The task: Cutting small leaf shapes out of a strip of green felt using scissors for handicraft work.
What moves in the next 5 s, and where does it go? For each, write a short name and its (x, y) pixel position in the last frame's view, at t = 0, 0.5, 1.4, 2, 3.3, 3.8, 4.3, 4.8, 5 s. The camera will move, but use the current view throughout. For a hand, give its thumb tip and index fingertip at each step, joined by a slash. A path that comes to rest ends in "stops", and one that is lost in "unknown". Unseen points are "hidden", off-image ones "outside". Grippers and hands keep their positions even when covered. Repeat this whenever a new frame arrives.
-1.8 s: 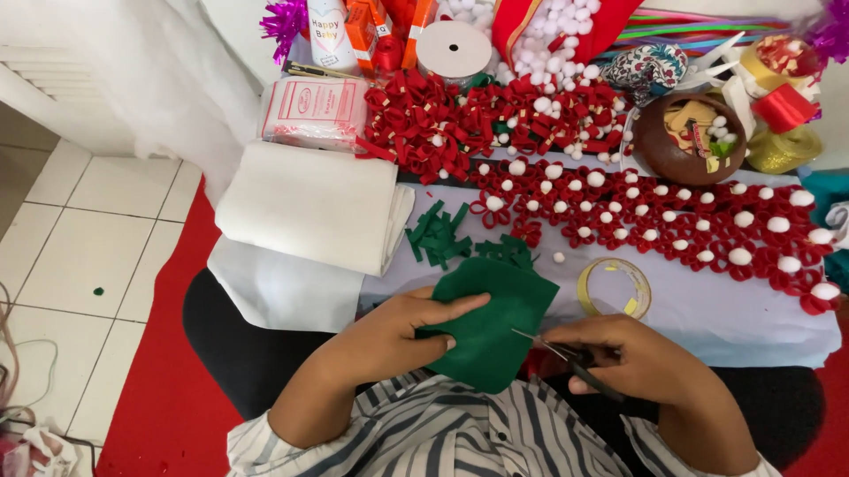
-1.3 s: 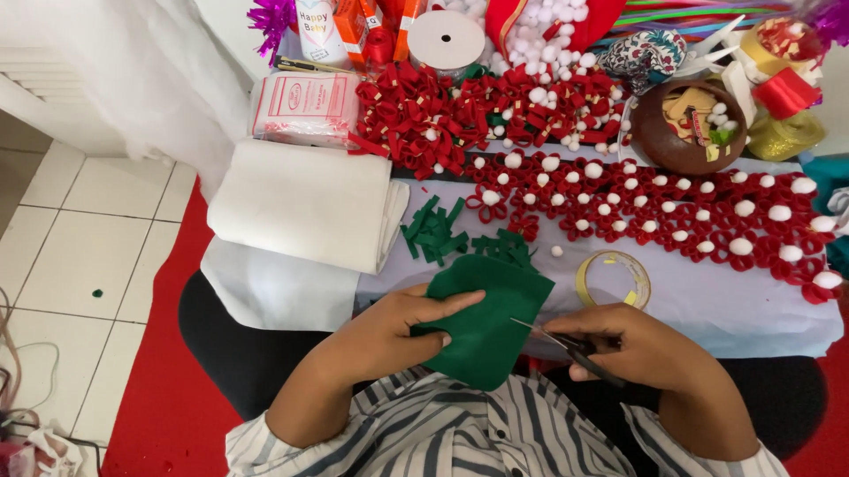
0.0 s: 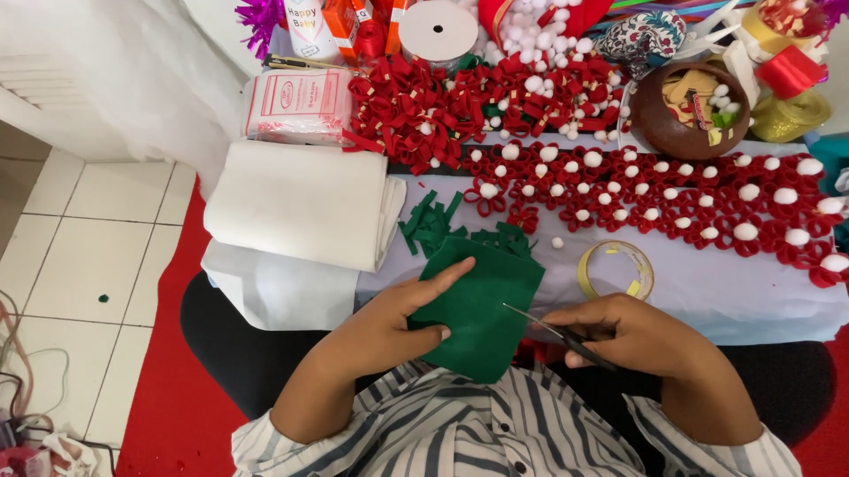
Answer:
black-handled scissors: (562, 337) (554, 337) (548, 337) (545, 338) (539, 343) (536, 344) (533, 343) stops
large green felt sheet: (480, 311) (488, 317) (494, 324) (497, 328) (508, 331) (507, 337) (507, 346) (430, 329) (350, 272)
narrow green felt strip: hidden hidden hidden hidden hidden hidden (524, 301) (409, 231) (279, 119)
left hand: (433, 339)/(473, 266) (441, 344)/(482, 274) (449, 350)/(495, 280) (456, 356)/(502, 284) (495, 330)/(507, 275) (497, 335)/(510, 278) (504, 336)/(520, 284) (367, 312)/(384, 226) (243, 215)/(253, 105)
right hand: (574, 366)/(543, 329) (558, 360)/(529, 319) (547, 357)/(526, 335) (539, 356)/(529, 346) (533, 355)/(527, 353) (534, 354)/(521, 346) (534, 351)/(522, 346) (539, 363)/(515, 337) (537, 370)/(511, 345)

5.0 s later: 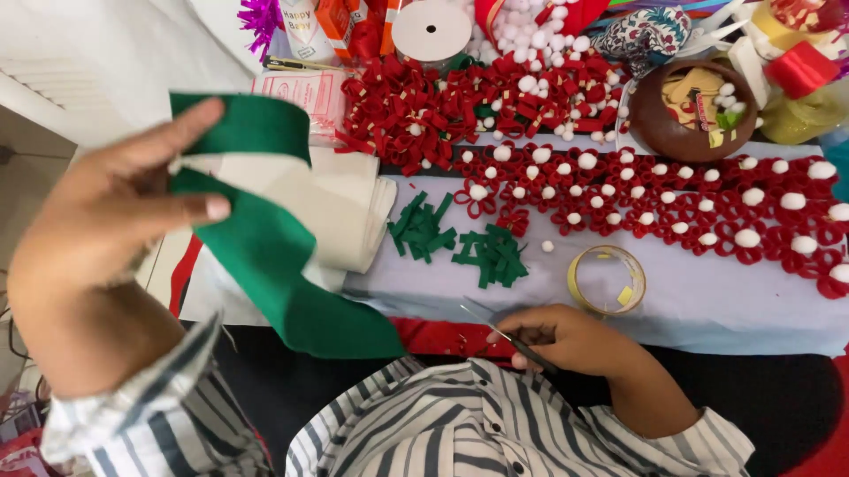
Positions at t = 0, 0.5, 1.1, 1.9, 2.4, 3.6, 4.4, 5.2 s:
black-handled scissors: (511, 339) (508, 341) (502, 339) (507, 311) (513, 304) (525, 344) (565, 279) (534, 266)
large green felt sheet: (276, 272) (296, 256) stops
narrow green felt strip: (247, 125) (268, 111) (442, 204) (463, 281) (441, 251) (438, 272) (485, 237) (464, 268)
left hand: (215, 216)/(221, 112) (283, 147)/(270, 106) (428, 235)/(411, 187) (457, 304)/(477, 289) (440, 243)/(443, 231) (451, 272)/(442, 256) (486, 247)/(501, 248) (460, 231)/(496, 221)
right hand: (519, 368)/(496, 342) (512, 369)/(487, 335) (507, 366)/(482, 332) (505, 340)/(490, 305) (493, 335)/(491, 286) (526, 370)/(506, 319) (559, 315)/(540, 257) (520, 303)/(527, 247)

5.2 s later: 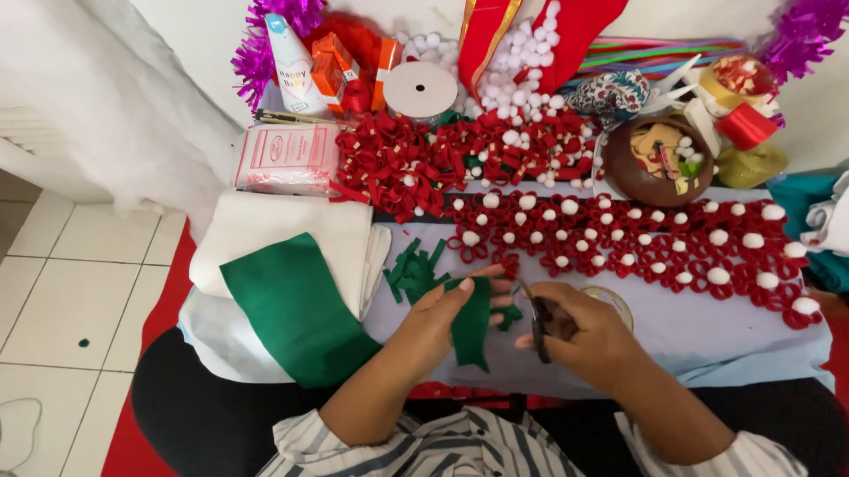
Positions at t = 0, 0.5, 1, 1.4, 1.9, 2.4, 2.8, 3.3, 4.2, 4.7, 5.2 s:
black-handled scissors: (535, 314) (541, 310) (541, 314) (535, 328) (533, 341) (525, 360) (524, 362) (523, 361) (528, 359) stops
narrow green felt strip: (470, 318) (478, 315) (489, 309) (470, 330) (458, 340) (459, 357) stops
left hand: (467, 282)/(498, 271) (449, 272)/(482, 254) (488, 311)/(501, 295) (479, 306)/(490, 289) (472, 332)/(474, 326) (480, 340)/(478, 349) (481, 341)/(478, 348) (479, 339)/(478, 346) (476, 331)/(491, 305) (479, 338)/(490, 309) (480, 343)/(490, 301)
right hand: (523, 351)/(527, 295) (513, 344)/(536, 298) (512, 343)/(533, 293) (518, 354)/(520, 306) (535, 378)/(530, 342) (531, 391)/(519, 363) (529, 396)/(517, 363) (526, 390)/(512, 361) (532, 388)/(515, 351) (533, 390)/(514, 354) (533, 396)/(516, 361)

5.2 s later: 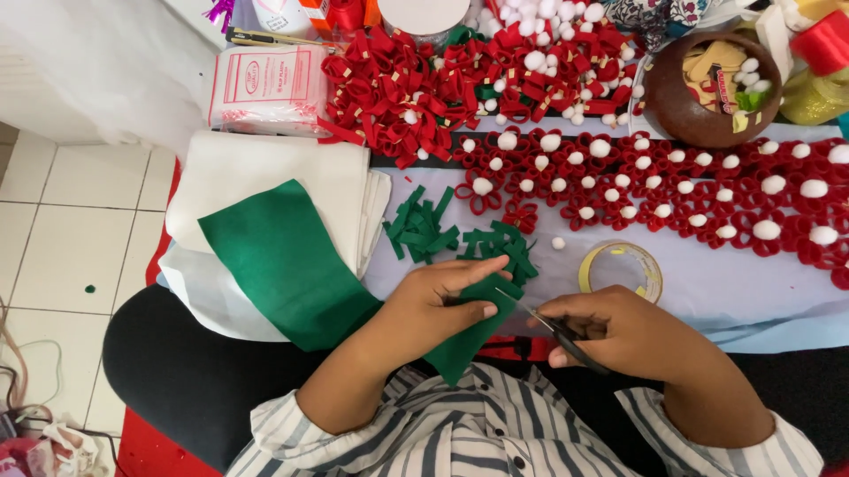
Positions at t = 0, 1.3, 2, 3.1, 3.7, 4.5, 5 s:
black-handled scissors: (547, 325) (542, 318) (539, 317) (537, 299) (518, 318) stops
narrow green felt strip: (471, 326) (481, 318) (485, 320) (471, 265) stops
left hand: (492, 306)/(504, 257) (489, 293)/(494, 244) (489, 287)/(493, 240) (460, 270)/(462, 278) (464, 271)/(458, 262) (465, 273)/(461, 265) (462, 264)/(451, 281)
right hand: (550, 359)/(533, 319) (541, 350)/(527, 313) (534, 345)/(517, 311) (527, 329)/(522, 300) (507, 345)/(508, 328) stops

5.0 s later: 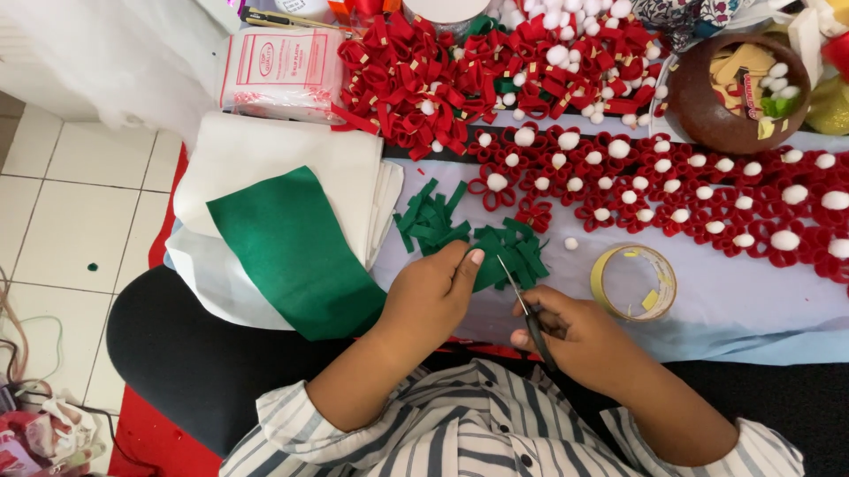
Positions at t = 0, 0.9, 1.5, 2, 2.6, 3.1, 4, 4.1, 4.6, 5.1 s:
narrow green felt strip: (486, 266) (495, 279) (502, 281) (501, 285) (486, 265) (490, 271) (488, 274) (487, 274) (504, 286) (495, 273)
left hand: (477, 260)/(464, 277) (487, 270)/(476, 285) (491, 274)/(477, 290) (492, 263)/(475, 301) (473, 256)/(471, 281) (482, 278)/(480, 277) (477, 264)/(469, 285) (477, 265)/(469, 286) (492, 280)/(486, 297) (481, 267)/(492, 291)

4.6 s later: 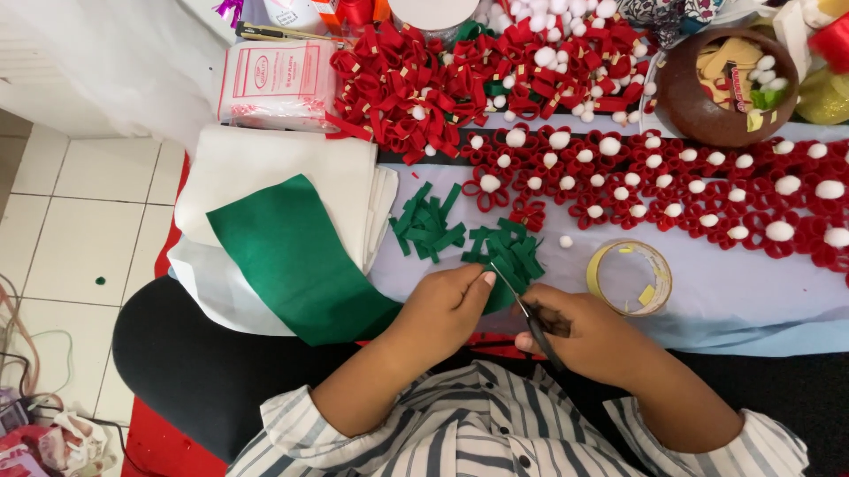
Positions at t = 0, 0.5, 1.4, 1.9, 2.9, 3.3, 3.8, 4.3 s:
narrow green felt strip: (499, 288) (489, 275) (477, 279) (484, 287) (488, 304) (485, 307) (489, 293) (494, 301)
left hand: (487, 282)/(482, 299) (475, 270)/(487, 293) (474, 266)/(488, 279) (481, 273)/(493, 293) (497, 288)/(504, 308) (493, 287)/(502, 305) (489, 286)/(494, 306) (498, 296)/(494, 320)

